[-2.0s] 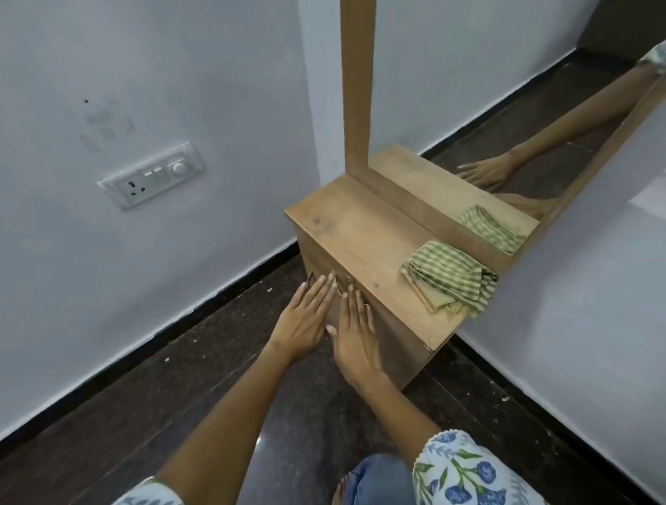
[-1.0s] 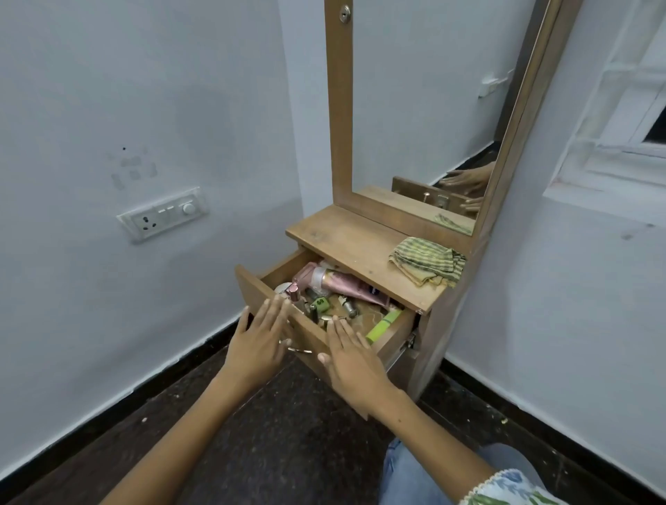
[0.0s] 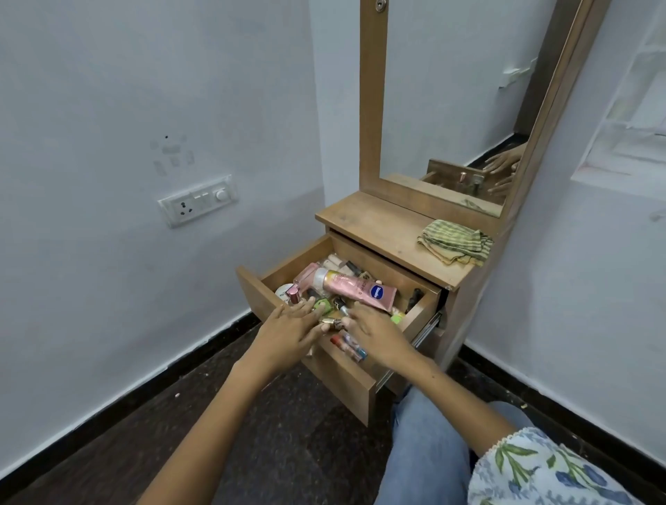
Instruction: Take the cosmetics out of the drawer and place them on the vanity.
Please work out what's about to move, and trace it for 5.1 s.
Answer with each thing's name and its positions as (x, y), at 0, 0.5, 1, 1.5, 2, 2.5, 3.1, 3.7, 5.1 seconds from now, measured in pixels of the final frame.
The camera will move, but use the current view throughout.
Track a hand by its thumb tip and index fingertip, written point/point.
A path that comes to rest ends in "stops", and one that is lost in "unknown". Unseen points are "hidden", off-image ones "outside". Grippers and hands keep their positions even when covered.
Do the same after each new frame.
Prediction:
pink Vaseline lotion tube: (357, 288) (356, 284) (355, 270) (342, 229) (344, 224) (336, 215) (389, 182) (401, 172) (399, 175)
lime green roll-on bottle: (396, 318) (396, 318) (396, 318) (396, 318) (376, 331) (371, 295) (420, 211) (418, 204) (417, 203)
left hand: (329, 324)/(328, 299) (348, 287)/(352, 269) (348, 290)/(346, 266) (353, 261)/(329, 244) (361, 252)/(334, 239) (356, 238)/(328, 227) (406, 201)/(381, 195) (400, 202)/(387, 196) (363, 285)/(365, 274)
right hand: (343, 319)/(339, 316) (367, 303)/(365, 280) (373, 269)/(362, 248) (375, 292)/(366, 289) (382, 326)/(367, 320) (371, 294)/(366, 285) (415, 215)/(426, 209) (413, 206)/(427, 198) (372, 285)/(373, 285)

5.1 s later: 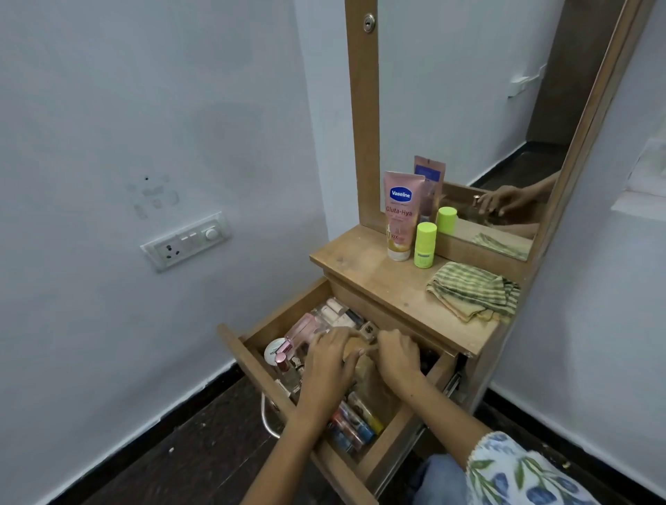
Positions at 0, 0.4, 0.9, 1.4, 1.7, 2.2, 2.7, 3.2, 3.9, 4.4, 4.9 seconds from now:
dark nail polish with white cap: hidden (357, 330) (334, 322) (331, 320) (335, 317) (389, 261) (408, 260) stops
clear nail polish with dark blue cap: (344, 374) (344, 374) (344, 374) (344, 362) (390, 303) (424, 265) stops
dark red nail polish with black cap: (404, 380) (404, 380) (404, 380) (404, 380) (404, 380) (404, 380) (404, 380) (404, 380) (405, 365) (406, 354) (399, 352)
left hand: (362, 351)/(364, 337) (359, 343)/(360, 329) (341, 336)/(333, 315) (334, 336)/(331, 317) (341, 332)/(337, 314) (395, 277)/(394, 263) (404, 277)/(408, 259) (374, 340)/(377, 325) (366, 350)/(363, 332) (375, 354)/(372, 342) (376, 354)/(373, 340)
right hand: (375, 342)/(376, 340) (358, 343)/(364, 330) (360, 334)/(354, 328) (345, 363)/(350, 349) (383, 313)/(387, 295) (415, 273)/(427, 264) (429, 276)/(430, 263) (387, 346)/(385, 343) (378, 355)/(370, 338) (401, 361)/(396, 344) (407, 342)/(400, 334)

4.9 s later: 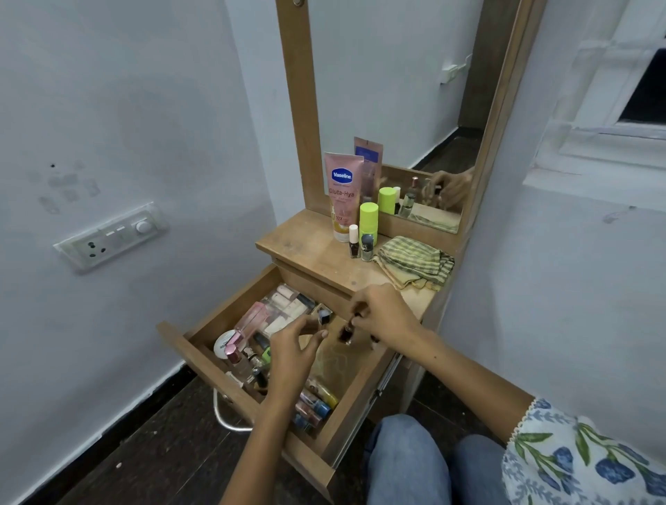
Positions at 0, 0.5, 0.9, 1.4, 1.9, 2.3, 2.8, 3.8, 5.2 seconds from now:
tan nail polish with dark grey cap: (324, 317) (345, 267) (355, 256) (361, 255) stops
dark red nail polish with black cap: (349, 329) (373, 262) (372, 260) stops
black nail polish bottle: (377, 336) (377, 336) (377, 336) (361, 334) (345, 331) (332, 330) (273, 311) (338, 274) (369, 269)
beige nail polish with black cap: (321, 313) (321, 313) (321, 313) (321, 313) (321, 313) (321, 313) (341, 300) (383, 271) (382, 269)
left hand: (327, 333)/(323, 321) (350, 275)/(346, 268) (354, 264)/(356, 257) (333, 291)/(328, 264) (313, 337)/(313, 316) (323, 341)/(316, 315) (283, 318)/(272, 296) (348, 284)/(342, 269) (299, 336)/(304, 317)
right hand: (355, 318)/(349, 312) (372, 252)/(374, 239) (377, 260)/(380, 245) (360, 322)/(353, 320) (359, 328)/(353, 327) (326, 323)/(320, 318) (310, 322)/(307, 299) (381, 270)/(388, 254) (317, 381)/(317, 369)

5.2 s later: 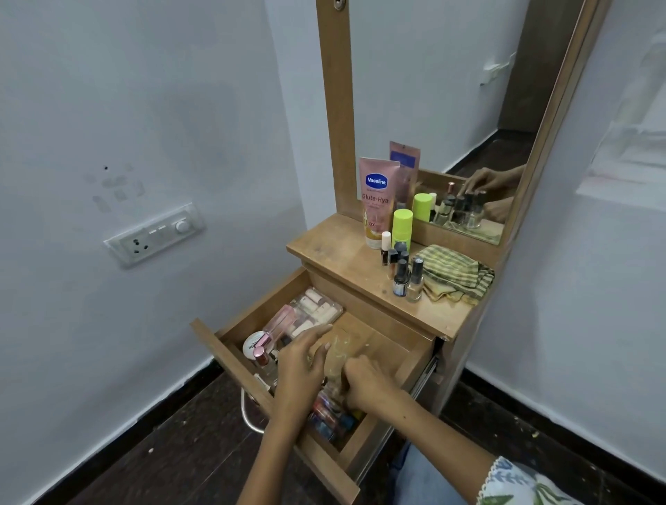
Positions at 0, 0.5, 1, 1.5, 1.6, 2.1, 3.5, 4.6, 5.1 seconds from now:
yellow lip balm tube: hidden (334, 323) (310, 327) (312, 325) (325, 323) (421, 292) (432, 293) stops
blue lip balm tube: (339, 415) (339, 415) (349, 389) (359, 365) (386, 330) (447, 292) stops
red lip balm tube: (326, 415) (326, 415) (326, 415) (326, 415) (326, 415) (326, 415) (316, 408) (272, 331) (336, 300)
small glittery bottle with dark cap: (317, 385) (317, 385) (317, 385) (317, 385) (317, 385) (317, 385) (317, 385) (306, 381) (369, 328)
left hand: (327, 344)/(332, 325) (337, 349)/(330, 323) (320, 335)/(314, 318) (321, 333)/(315, 322) (333, 332)/(328, 320) (429, 309)/(425, 297) (302, 354)/(306, 336) (279, 339)/(274, 323) (344, 308)/(338, 295)
right hand: (343, 390)/(343, 378) (331, 341)/(332, 325) (336, 407)/(336, 393) (362, 372)/(357, 350) (385, 344)/(382, 323) (437, 305)/(445, 289) (321, 411)/(321, 402) (314, 375)/(309, 374) (362, 331)/(367, 310)

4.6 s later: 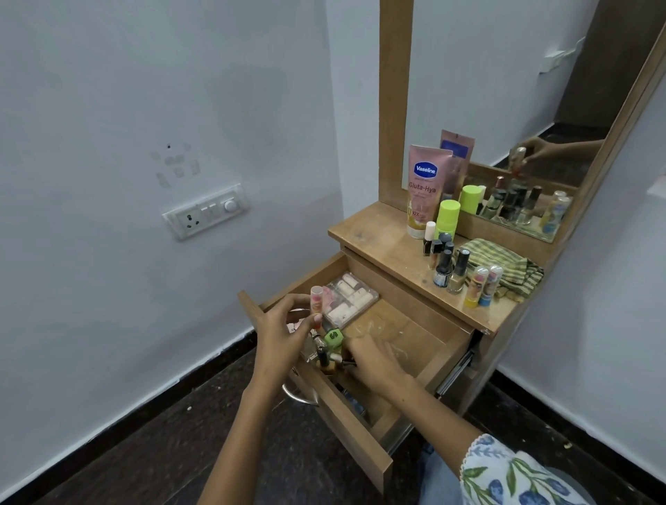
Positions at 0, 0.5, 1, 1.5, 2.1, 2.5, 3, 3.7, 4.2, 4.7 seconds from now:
red lip balm tube: (316, 306) (379, 283) (427, 258) stops
small glittery bottle with dark cap: (342, 358) (410, 312) (447, 304) (430, 289) (405, 247) (418, 252) stops
yellow nail polish with dark cap: (325, 361) (325, 361) (325, 361) (325, 361) (325, 361) (325, 361) (325, 361) (332, 321) (327, 311) (327, 308)
left hand: (321, 315)/(318, 300) (386, 291)/(380, 279) (426, 269)/(423, 260) (421, 312)/(418, 285) (410, 261)/(406, 251) (410, 268)/(409, 249) (324, 305)/(332, 287) (333, 338)/(332, 307) (327, 324)/(328, 303) (328, 321)/(325, 302)
right hand: (349, 354)/(344, 353) (402, 316)/(409, 295) (436, 312)/(440, 293) (428, 293)/(433, 274) (425, 314)/(425, 297) (422, 322)/(420, 305) (345, 368)/(334, 352) (331, 319)/(333, 305) (356, 379)/(348, 373) (356, 401)/(355, 385)

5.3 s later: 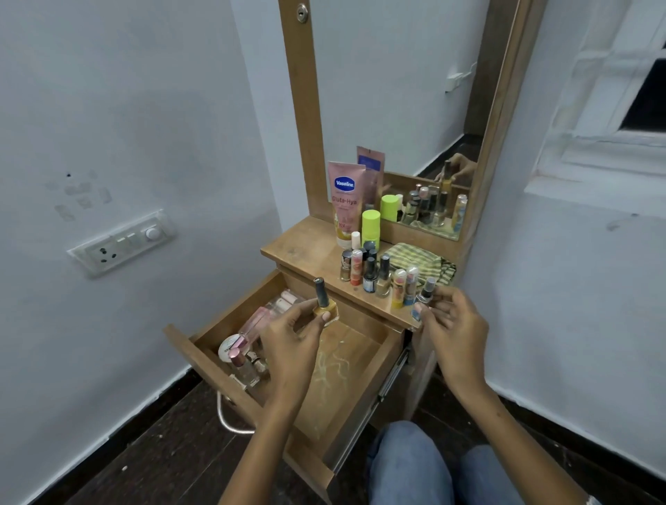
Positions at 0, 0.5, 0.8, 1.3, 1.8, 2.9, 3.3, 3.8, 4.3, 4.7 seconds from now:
yellow nail polish with dark cap: (325, 302) (356, 288) (348, 290) (326, 258) stops
clear perfume bottle with pink cap: (243, 368) (243, 368) (243, 368) (243, 368) (243, 368) (243, 368) (238, 365) (244, 368) (244, 332) (219, 324)
left hand: (328, 312)/(325, 295) (358, 300)/(353, 284) (349, 300)/(341, 285) (329, 266)/(321, 257) (334, 268)/(331, 255) (249, 355)/(241, 328) (231, 357)/(226, 330) (213, 355)/(220, 331) (247, 354)/(232, 325) (233, 339)/(225, 323)
right hand: (415, 307)/(428, 288) (410, 301)/(423, 287) (405, 309)/(418, 296) (346, 331)/(346, 329) (342, 340)/(338, 335) (247, 344)/(241, 334) (230, 357)/(226, 344) (242, 368)/(231, 351) (241, 341)/(246, 308) (248, 321)/(247, 304)

